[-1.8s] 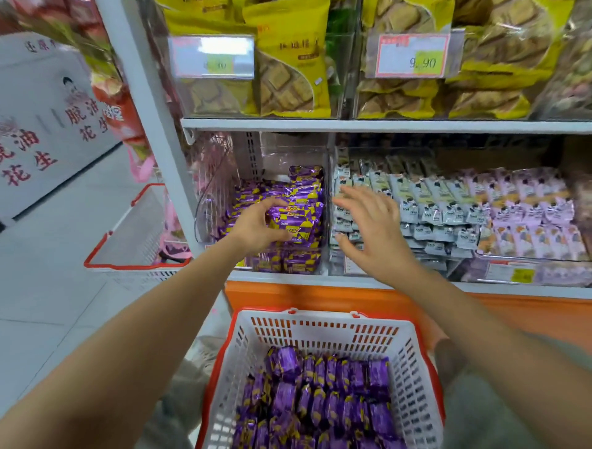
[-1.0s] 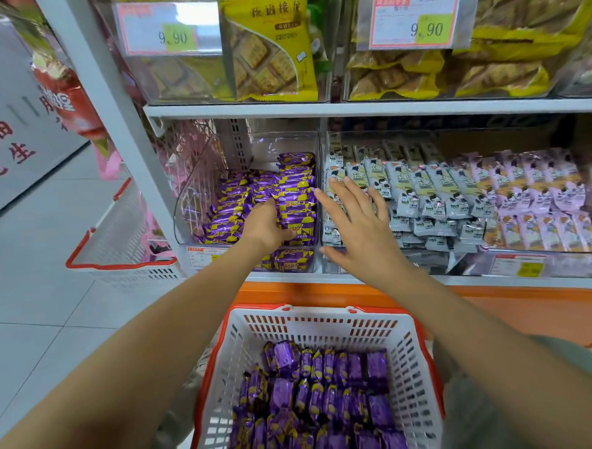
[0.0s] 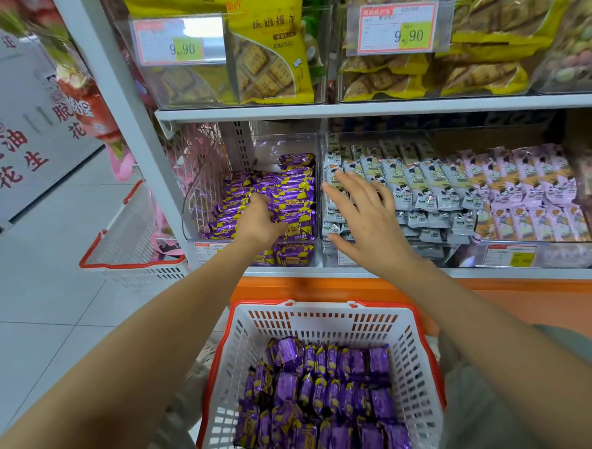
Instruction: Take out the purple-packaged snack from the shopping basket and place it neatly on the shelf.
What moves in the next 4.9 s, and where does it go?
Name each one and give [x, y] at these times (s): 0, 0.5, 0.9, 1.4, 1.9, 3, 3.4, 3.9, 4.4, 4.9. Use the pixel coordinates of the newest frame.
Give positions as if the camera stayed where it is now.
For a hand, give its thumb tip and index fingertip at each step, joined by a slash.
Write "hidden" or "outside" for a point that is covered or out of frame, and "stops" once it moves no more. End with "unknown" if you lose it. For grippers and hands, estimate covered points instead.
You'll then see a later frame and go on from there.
second bunch of purple snack packets: hidden hidden hidden [302, 439] [299, 431] [314, 366] [312, 371] [310, 364] [309, 372] [305, 365]
left hand: [285, 225]/[266, 202] [283, 232]/[264, 205] [281, 242]/[285, 219] [298, 393]/[294, 383] [290, 418]/[280, 405] [304, 391]/[299, 366] [302, 394]/[302, 368] [308, 359]/[303, 357] [303, 360]/[306, 365] [312, 374]/[293, 348]
right hand: [331, 232]/[330, 183] [331, 237]/[329, 190] [333, 250]/[320, 221] [352, 369]/[350, 348] [308, 443]/[308, 413] [334, 382]/[329, 359] [326, 381]/[324, 355] [325, 368]/[319, 355] [323, 373]/[323, 345] [321, 374]/[310, 339]

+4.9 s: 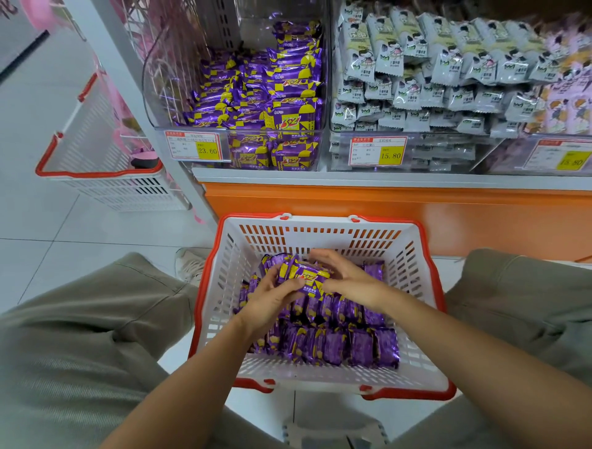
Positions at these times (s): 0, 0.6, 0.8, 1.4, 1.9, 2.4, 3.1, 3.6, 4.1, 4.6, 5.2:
second bunch of purple snack packets: [303, 276] [294, 242] [275, 210] [245, 78] [222, 76] [224, 77] [221, 77] [230, 83] [236, 58] [205, 59] [214, 44]
left hand: [311, 285]/[288, 262] [301, 254]/[289, 225] [278, 230]/[269, 193] [227, 79]/[252, 78] [204, 67]/[212, 67] [211, 68]/[217, 68] [206, 63]/[210, 63] [217, 74]/[219, 72] [226, 81]/[230, 77] [173, 130]/[180, 125] [215, 86]/[206, 59]
right hand: [318, 285]/[307, 252] [305, 251]/[299, 216] [294, 223]/[287, 181] [282, 99]/[279, 72] [310, 98]/[307, 91] [302, 105]/[301, 108] [306, 95]/[292, 111] [288, 115]/[292, 116] [250, 88]/[248, 55] [230, 67]/[231, 59] [242, 51]/[241, 49]

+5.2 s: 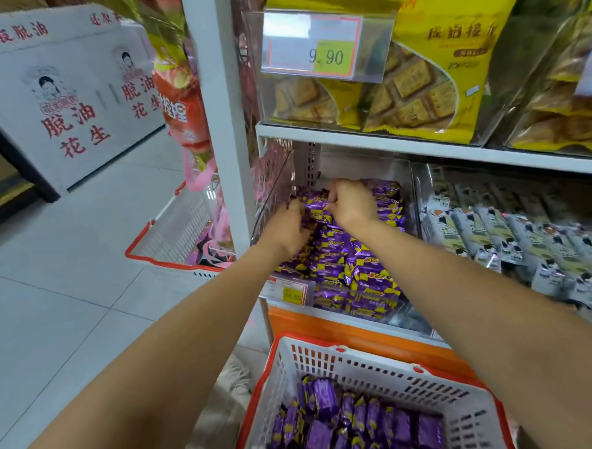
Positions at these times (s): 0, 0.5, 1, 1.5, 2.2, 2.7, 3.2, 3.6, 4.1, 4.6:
second bunch of purple snack packets: [316, 208] [330, 204] [342, 197] [340, 192] [342, 190] [345, 189] [340, 189] [346, 187] stops
left hand: [303, 228]/[299, 204] [317, 215]/[325, 211] [332, 209]/[333, 199] [331, 211]/[333, 192] [328, 206]/[338, 199] [330, 202]/[336, 191] [334, 195]/[329, 178] [331, 193]/[335, 174] [334, 203]/[342, 174] [331, 209]/[330, 174]
right hand: [331, 203]/[330, 201] [346, 193]/[345, 183] [350, 221]/[363, 198] stops

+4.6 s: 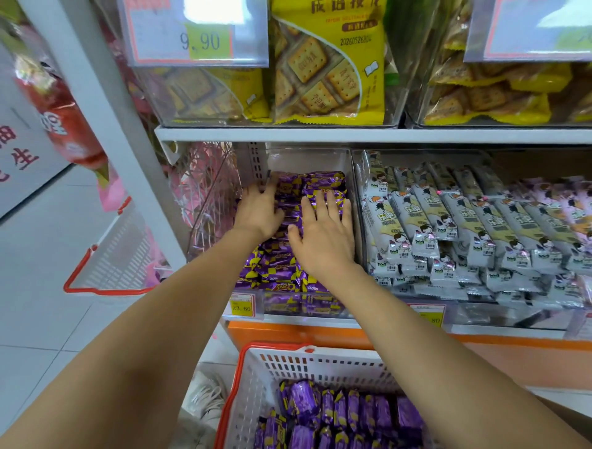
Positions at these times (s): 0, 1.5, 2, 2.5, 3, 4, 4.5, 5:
third bunch of purple snack packets: hidden outside outside outside outside [336, 418] [291, 333] [269, 219]
left hand: [278, 207]/[272, 172] outside outside outside/[330, 438] outside/[339, 446] outside/[327, 411] [307, 399]/[281, 334] [268, 247]/[252, 208]
right hand: [292, 221]/[306, 193] outside outside outside/[338, 448] outside/[346, 448] outside/[337, 391] [323, 370]/[316, 326] [295, 252]/[312, 213]

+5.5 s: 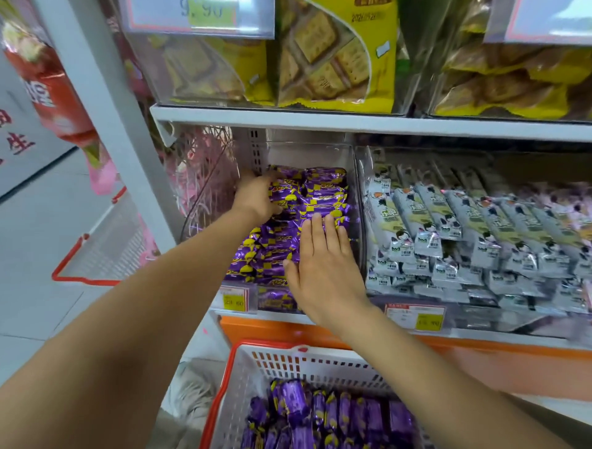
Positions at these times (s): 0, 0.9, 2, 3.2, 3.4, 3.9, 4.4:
fourth bunch of purple snack packets: [294, 399] [294, 399] [294, 399] [303, 402] [307, 403] [321, 419] [337, 424]
left hand: [281, 209]/[278, 174] [267, 211]/[269, 201] outside/[284, 425] [305, 395]/[294, 389] [310, 394]/[298, 390] [317, 409]/[312, 419] [325, 430]/[324, 435]
right hand: [290, 254]/[309, 214] [285, 256]/[306, 213] outside/[366, 438] outside/[351, 432] outside/[350, 431] [332, 416]/[339, 406] outside/[348, 420]

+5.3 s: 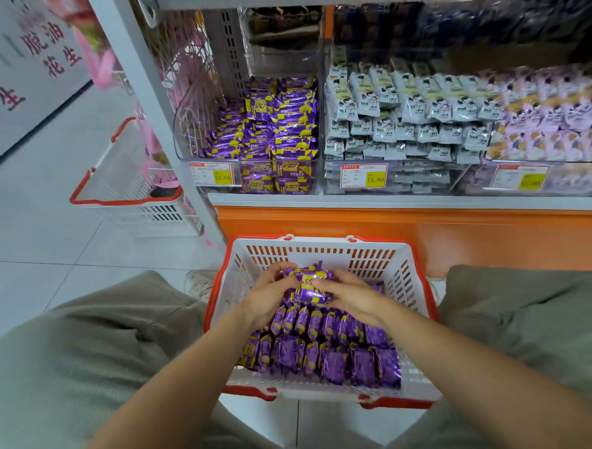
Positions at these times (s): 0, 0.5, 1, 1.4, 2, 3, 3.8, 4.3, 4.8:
fourth bunch of purple snack packets: [309, 285] [308, 263] [293, 243] [236, 131] [251, 109] [258, 116] [256, 118] [256, 118] hidden
left hand: [300, 285]/[300, 273] [307, 283]/[294, 252] [303, 255]/[284, 235] [239, 138]/[223, 125] [251, 130]/[235, 106] [261, 127]/[237, 107] [238, 172]/[249, 157] [279, 316]/[277, 304] [284, 318]/[283, 295]
right hand: [311, 285]/[309, 276] [315, 273]/[318, 253] [294, 242]/[303, 232] [282, 146]/[282, 108] [265, 175]/[273, 115] [267, 172]/[278, 114] [283, 200]/[274, 194] [340, 312]/[347, 302] [337, 339]/[337, 313]

